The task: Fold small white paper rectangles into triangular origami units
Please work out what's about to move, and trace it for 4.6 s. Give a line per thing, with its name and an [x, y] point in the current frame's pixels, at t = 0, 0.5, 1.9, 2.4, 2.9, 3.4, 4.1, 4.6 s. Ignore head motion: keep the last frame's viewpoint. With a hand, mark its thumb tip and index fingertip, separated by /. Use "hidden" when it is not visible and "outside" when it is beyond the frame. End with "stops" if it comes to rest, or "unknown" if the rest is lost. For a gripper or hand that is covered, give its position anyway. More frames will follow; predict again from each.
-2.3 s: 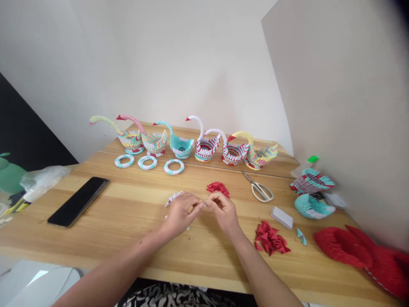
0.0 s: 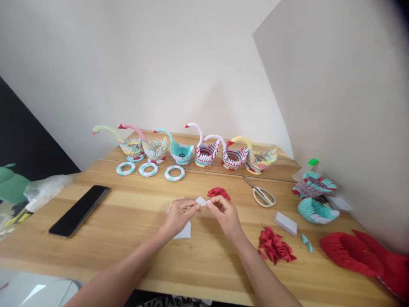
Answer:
small white paper piece: [201, 201] [202, 203] [197, 210] [199, 210] [198, 211] [196, 209] [200, 211] [204, 211]
right hand: [208, 203]/[209, 207] [208, 204]/[207, 202] [209, 209]/[200, 208] [207, 207]/[204, 207] [208, 210]/[200, 210] [205, 211]/[198, 207] [204, 207]/[205, 213] [205, 206]/[203, 202]

